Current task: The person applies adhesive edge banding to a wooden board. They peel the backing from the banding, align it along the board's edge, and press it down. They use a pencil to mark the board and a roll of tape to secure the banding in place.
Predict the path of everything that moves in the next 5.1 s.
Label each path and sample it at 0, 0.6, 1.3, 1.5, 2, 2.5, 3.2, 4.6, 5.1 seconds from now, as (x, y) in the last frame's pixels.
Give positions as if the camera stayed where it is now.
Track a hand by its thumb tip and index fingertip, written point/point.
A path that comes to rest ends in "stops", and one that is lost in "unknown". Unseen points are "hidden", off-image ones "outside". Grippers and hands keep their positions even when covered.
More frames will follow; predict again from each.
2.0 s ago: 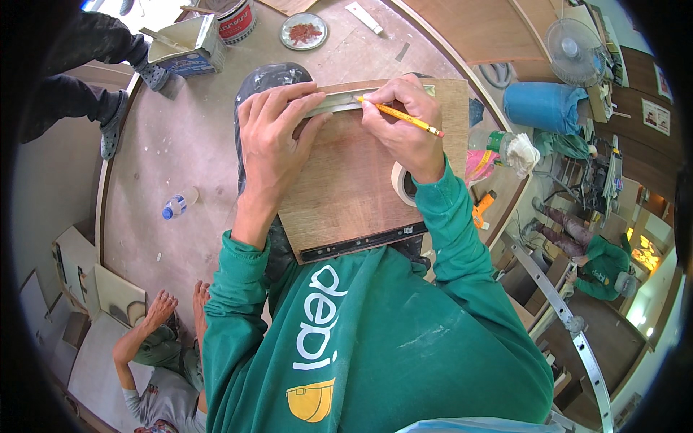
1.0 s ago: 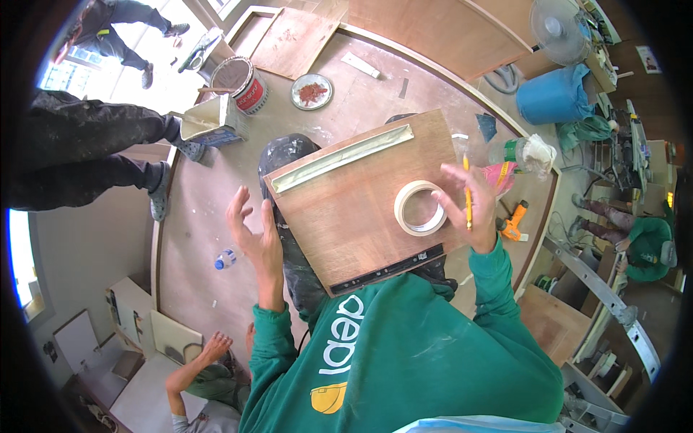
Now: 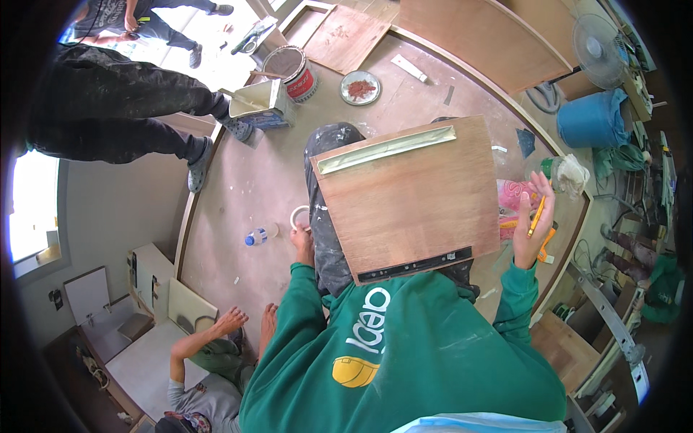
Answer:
yellow pencil: (537, 215) (535, 206) (467, 132) (475, 128) (476, 133) (486, 132) (491, 123) (511, 137) (503, 135)
roll of masking tape: (302, 219) hidden hidden hidden hidden hidden hidden (310, 232) (310, 232)
left hand: (296, 218)/(300, 221) (294, 223)/(290, 223) (315, 177)/(304, 163) (316, 179)/(304, 164) (311, 176)/(308, 164) (320, 174)/(321, 167) (324, 172)/(319, 163) (340, 175)/(328, 161) (339, 177)/(329, 168)
right hand: (527, 194)/(540, 173) (527, 193)/(521, 192) (460, 138)/(453, 133) (465, 139)/(456, 133) (466, 146)/(454, 136) (477, 148)/(460, 134) (482, 141)/(460, 129) (502, 145)/(482, 136) (493, 146)/(476, 132)

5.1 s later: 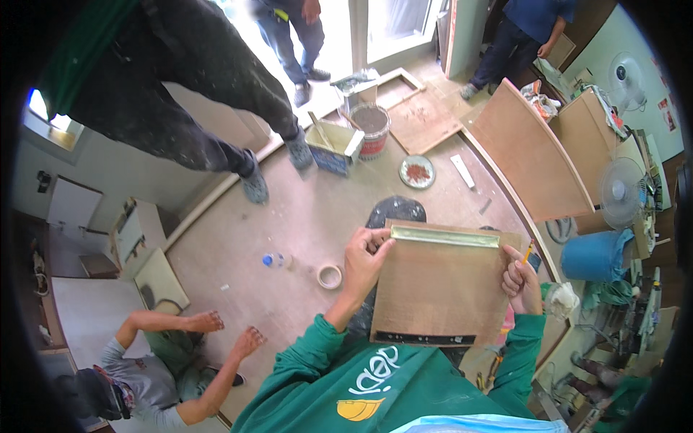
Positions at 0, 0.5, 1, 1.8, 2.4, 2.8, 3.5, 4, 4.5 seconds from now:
plywood board with drawer rails: (442, 286) (461, 284) (454, 290) (451, 284) (439, 281) (436, 279) (433, 269) (460, 241) (443, 258)
yellow pencil: (527, 255) (394, 248) hidden hidden hidden hidden hidden hidden hidden
left hand: (392, 243)/(386, 232) (417, 254)/(418, 249) (321, 221)/(326, 222) (349, 218)/(355, 217) (333, 219)/(341, 215) (336, 239)/(339, 235) (427, 220)/(415, 211) (414, 219)/(414, 219) (416, 319)/(426, 305)
right hand: (518, 262)/(506, 247) (435, 280)/(450, 233) (499, 299)/(512, 285) (483, 311)/(496, 299) (456, 323)/(472, 308) (487, 316)/(485, 315) (475, 320)/(462, 315) (517, 246)/(509, 235) (469, 200)/(471, 208)

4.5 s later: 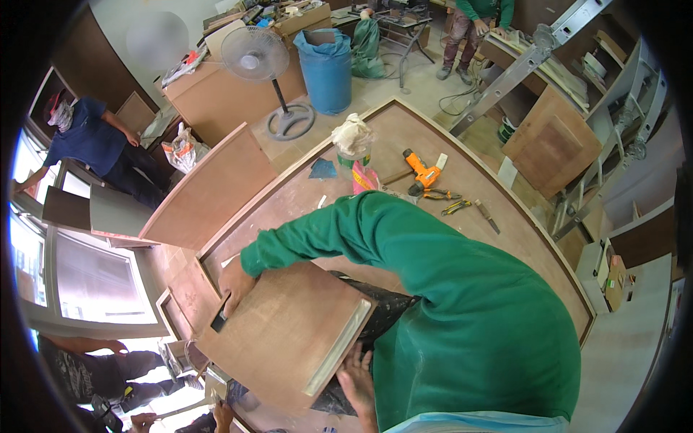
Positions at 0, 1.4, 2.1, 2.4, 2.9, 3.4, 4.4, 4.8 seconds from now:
plywood board with drawer rails: (287, 336) (303, 335) (303, 335) (303, 335) (303, 335) (307, 332) (304, 342) (306, 340)
roll of masking tape: hidden (349, 384) (267, 431) (250, 419) (331, 304) (333, 286) (316, 291) (317, 290)
left hand: (337, 373)/(337, 343) (349, 364)/(348, 368) (267, 426)/(266, 428) (257, 416)/(250, 418) (326, 339)/(315, 329) (258, 295)/(255, 294) (254, 303)/(250, 305) (253, 307)/(251, 306)
right hand: (231, 317)/(245, 297) (319, 221)/(315, 219) (315, 314)/(281, 295) (331, 232)/(326, 205) (314, 294)/(307, 295) (328, 277)/(320, 270) (316, 279)/(311, 280) (316, 279)/(311, 280)

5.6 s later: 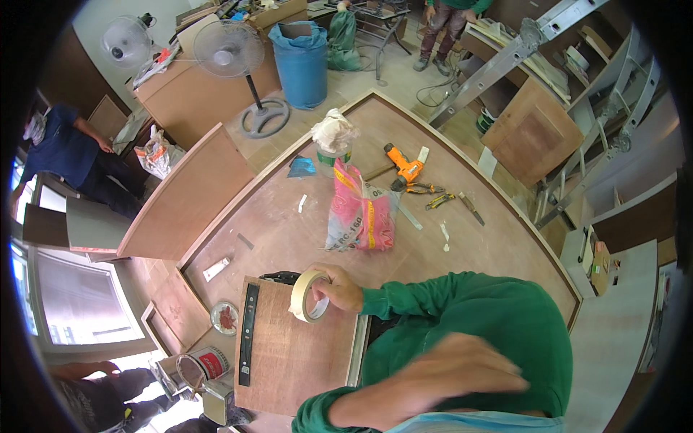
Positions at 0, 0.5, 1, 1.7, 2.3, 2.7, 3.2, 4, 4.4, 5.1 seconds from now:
roll of masking tape: (311, 296) (315, 292) (315, 293) (315, 293) (314, 293) (308, 290) (292, 294) (296, 327) (324, 340) (291, 267)
left hand: (473, 416)/(486, 393) (561, 388)/(567, 380) (565, 389)/(566, 382) (559, 401)/(569, 381) (552, 404)/(559, 386) (444, 360)/(430, 353) (293, 332)/(262, 311) (286, 359)/(283, 362) (287, 374)/(282, 379) (263, 399)/(263, 403)
right hand: (310, 283)/(302, 283) (315, 281)/(311, 282) (316, 281)/(312, 283) (317, 282)/(309, 282) (315, 281)/(308, 281) (308, 278)/(305, 279) (321, 313)/(311, 296) (328, 333)/(306, 327) (357, 351)/(323, 356) (315, 282)/(282, 281)

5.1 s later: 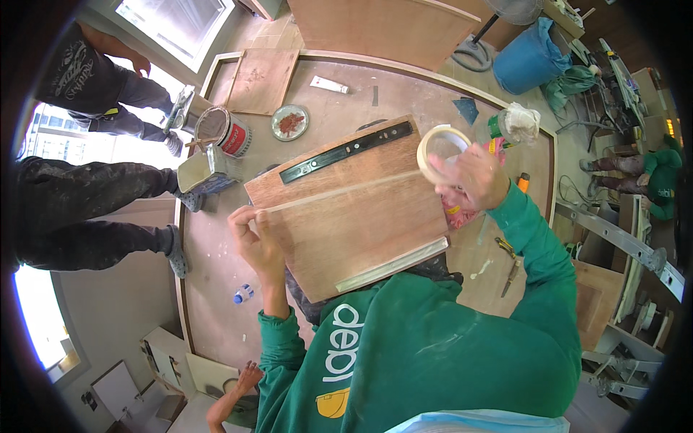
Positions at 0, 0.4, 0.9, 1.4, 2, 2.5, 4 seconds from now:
roll of masking tape: (445, 155) (443, 141) (440, 143) (436, 146) (436, 153) (443, 126) (436, 129)
left hand: (266, 212)/(262, 215) (280, 202)/(274, 205) (283, 205)/(276, 210) (277, 202)/(265, 195) (275, 204)/(270, 203) (279, 197)/(273, 197) (280, 196)/(275, 193)
right hand: (438, 184)/(431, 154) (426, 163)/(413, 136) (417, 161)/(411, 143) (416, 169)/(409, 133) (432, 179)/(422, 144) (432, 151)/(420, 122) (428, 145)/(426, 135)

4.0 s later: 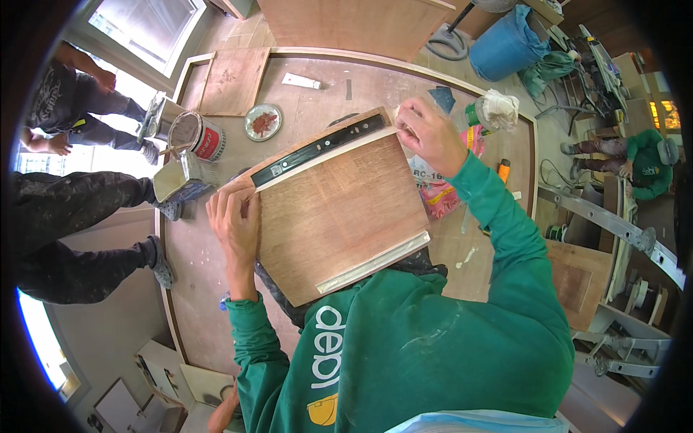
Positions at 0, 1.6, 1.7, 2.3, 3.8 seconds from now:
left hand: (254, 196)/(249, 193) (255, 194)/(249, 191) (255, 193)/(250, 189) (250, 185)/(246, 180) (249, 185)/(247, 167)
right hand: (403, 134)/(400, 124) (395, 124)/(405, 125) stops

